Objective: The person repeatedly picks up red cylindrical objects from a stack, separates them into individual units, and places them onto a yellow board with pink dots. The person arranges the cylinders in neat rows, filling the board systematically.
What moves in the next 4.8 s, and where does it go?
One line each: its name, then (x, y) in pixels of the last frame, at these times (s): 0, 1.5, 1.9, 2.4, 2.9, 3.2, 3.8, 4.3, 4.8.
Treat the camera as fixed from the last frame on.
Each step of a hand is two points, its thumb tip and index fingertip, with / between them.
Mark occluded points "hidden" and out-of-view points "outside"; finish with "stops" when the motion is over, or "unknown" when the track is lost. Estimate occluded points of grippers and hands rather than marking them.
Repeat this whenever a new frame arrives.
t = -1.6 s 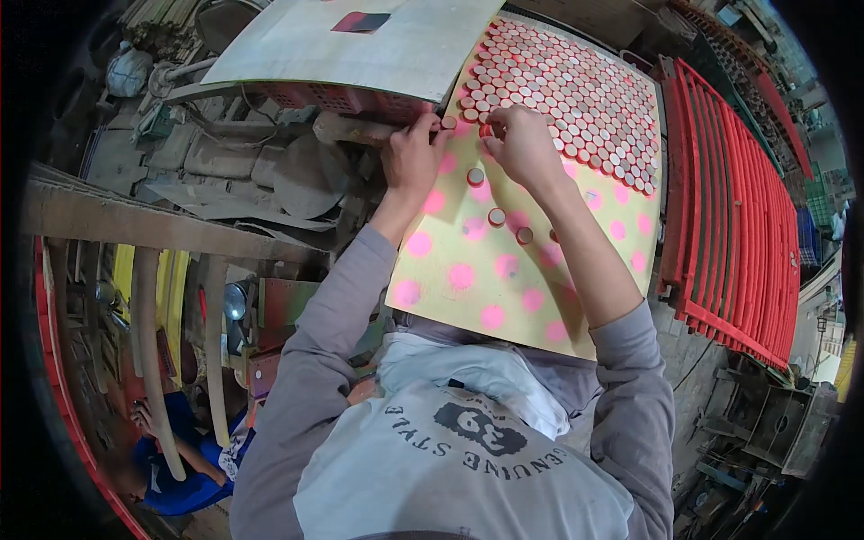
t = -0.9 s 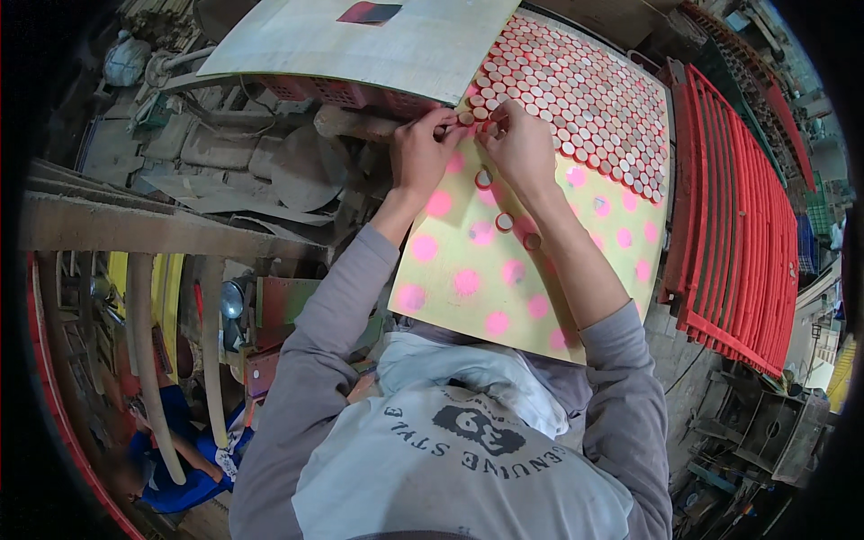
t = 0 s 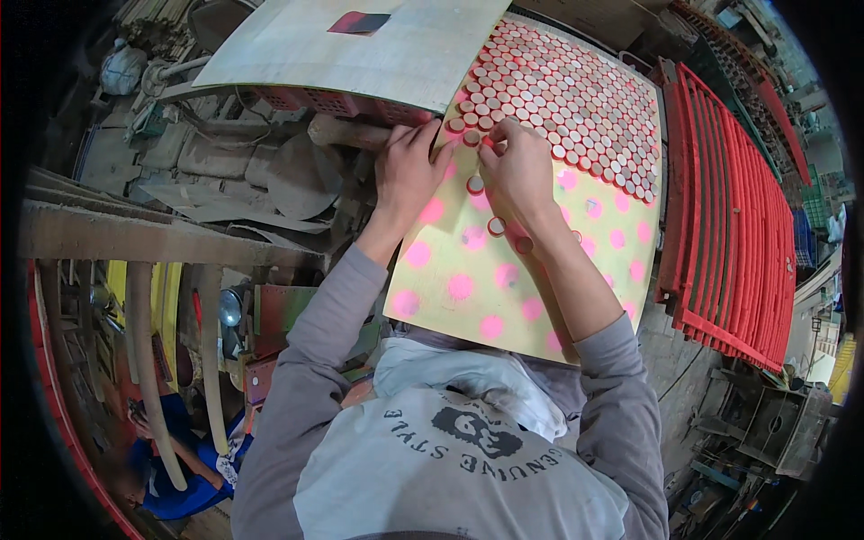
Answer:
red cylinder with pale top: (475, 185) (475, 185) (475, 185) (475, 185) (475, 185) (475, 185) (475, 185) (489, 168) (492, 148)
left hand: (447, 144)/(438, 123) (458, 87)/(459, 65) (459, 83)/(463, 65) (471, 105)/(471, 69) (467, 145)/(465, 91) (468, 146)/(469, 93) (461, 149)/(459, 118) (482, 182)/(474, 164) (508, 169)/(489, 154)
right hand: (485, 149)/(498, 141) (485, 152)/(492, 149) (483, 149)/(494, 148) (490, 151)/(497, 149) (494, 145)/(504, 151) (491, 142)/(504, 148) (512, 159)/(518, 144) (530, 176)/(541, 165) (530, 187)/(544, 170)

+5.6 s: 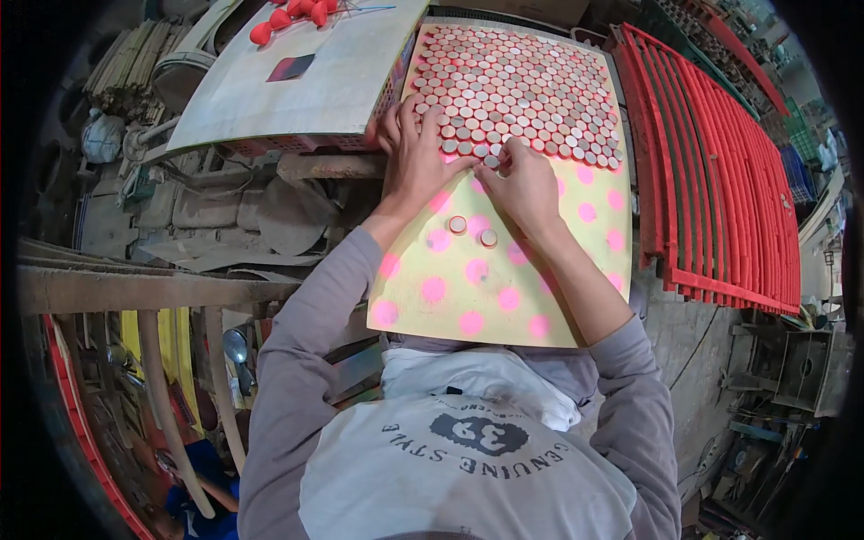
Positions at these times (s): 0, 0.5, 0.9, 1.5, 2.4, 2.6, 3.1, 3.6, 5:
left hand: (468, 163)/(439, 109) (473, 161)/(434, 104) (470, 160)/(433, 101) (469, 159)/(434, 100) (436, 152)/(423, 103) (429, 144)/(423, 98) (393, 99)/(418, 86) (392, 92)/(421, 82) (388, 89)/(425, 80)
right hand: (483, 171)/(505, 164) (520, 168)/(529, 164) (516, 165)/(524, 160) (502, 165)/(515, 154) (452, 155)/(466, 110) (445, 157)/(462, 107) (428, 163)/(456, 97) (421, 157)/(449, 95) (432, 156)/(453, 101)

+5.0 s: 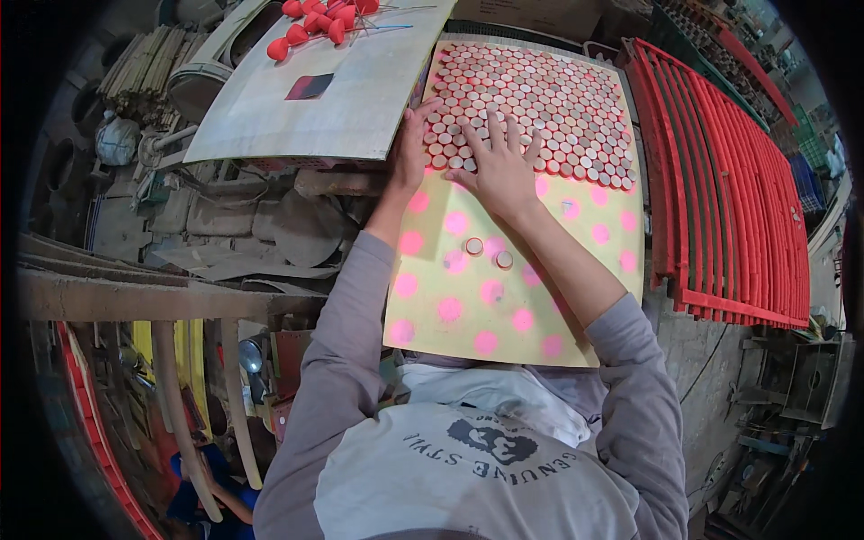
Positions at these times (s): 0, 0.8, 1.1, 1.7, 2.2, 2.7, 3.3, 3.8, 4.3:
left hand: (403, 109)/(439, 99) (411, 110)/(434, 106) (413, 114)/(432, 106) (424, 115)/(435, 110) stops
right hand: (447, 176)/(467, 121) (445, 176)/(468, 122) (471, 179)/(494, 120) (482, 184)/(506, 130) (496, 186)/(516, 132) (512, 190)/(530, 130) (525, 192)/(542, 132) (534, 213)/(544, 168) (540, 240)/(542, 230)

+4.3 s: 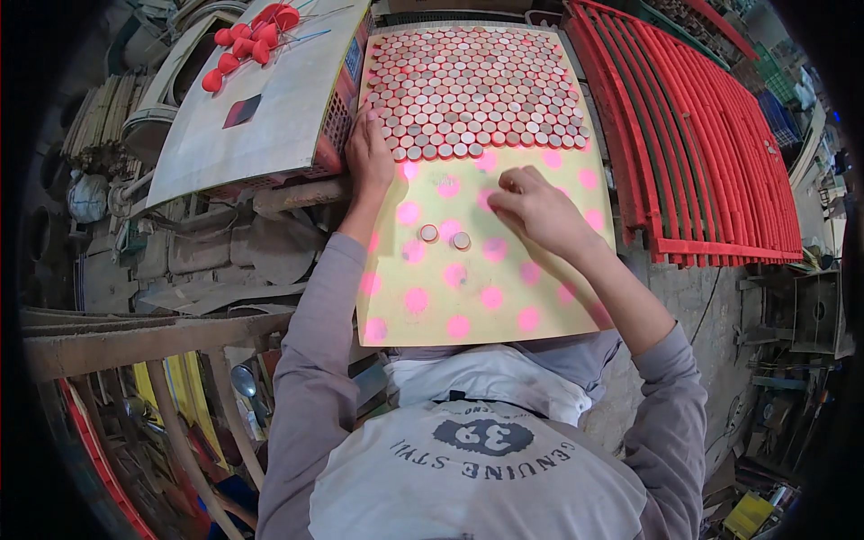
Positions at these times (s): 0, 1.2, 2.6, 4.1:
right hand: (499, 215)/(499, 204) (489, 168)/(514, 151) (436, 259)/(423, 242) (524, 164)/(533, 154)

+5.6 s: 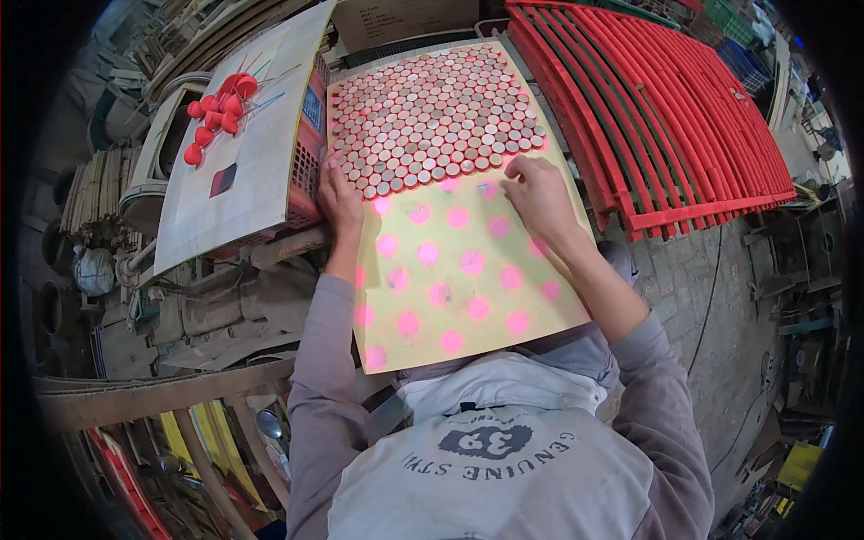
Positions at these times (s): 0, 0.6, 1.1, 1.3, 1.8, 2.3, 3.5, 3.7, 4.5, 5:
stack of nested red cones: hidden hidden hidden hidden hidden hidden (489, 307) (491, 306) (463, 293) (413, 316)
red cylinder with pale top: hidden hidden hidden hidden hidden hidden (526, 285) (536, 289) (518, 158) (523, 158)
left hand: (330, 161)/(338, 150) (375, 166)/(357, 143) (426, 249)/(414, 193) (358, 348)/(364, 300) (318, 349)/(307, 314) (349, 341)/(346, 301) (512, 311)/(508, 273) (518, 313)/(517, 276) (489, 296)/(486, 267) (438, 313)/(426, 286)
right hand: (508, 185)/(513, 178) (626, 270)/(617, 254) (624, 63)/(641, 66) (610, 53)/(627, 59) (607, 59)/(622, 67) (625, 47)/(633, 69) (540, 282)/(516, 263) (546, 297)/(527, 269) (521, 162)/(522, 157) (516, 166)/(523, 160)

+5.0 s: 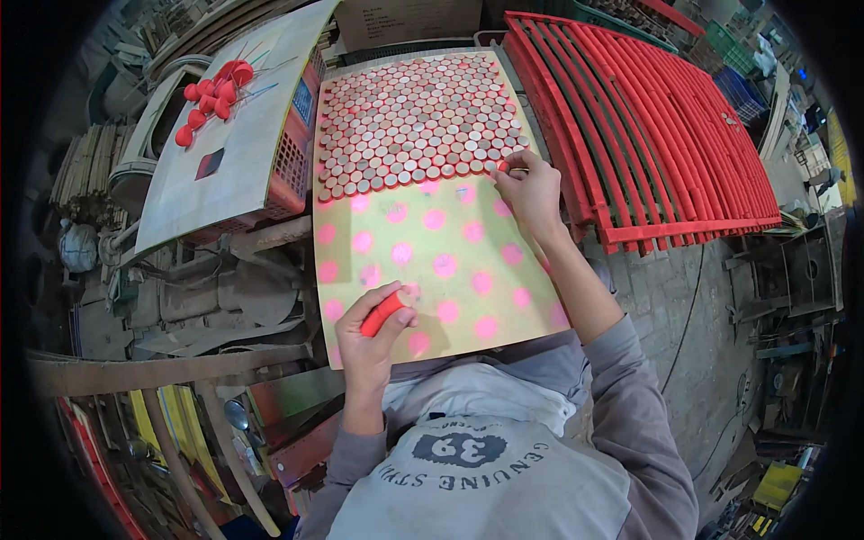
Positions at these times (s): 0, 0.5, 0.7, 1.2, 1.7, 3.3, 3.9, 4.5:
stack of nested red cones: (382, 313) (325, 330) (347, 326) (388, 321) (455, 289) (428, 309) (424, 314) (430, 317)
red cylinder with pale top: hidden hidden hidden hidden (490, 286) (529, 157) (537, 163) (530, 159)
left hand: (407, 312)/(397, 285) (339, 328)/(326, 300) (362, 323)/(350, 293) (408, 320)/(402, 294) (487, 291)/(492, 276) (459, 302)/(462, 283) (456, 300)/(464, 290) (460, 313)/(461, 295)
right hand: (496, 174)/(504, 168) (507, 177)/(515, 164) (512, 178)/(517, 162) (508, 171)/(513, 159) (491, 308)/(493, 273) (524, 168)/(533, 156) (534, 175)/(539, 163) (534, 165)/(537, 156)

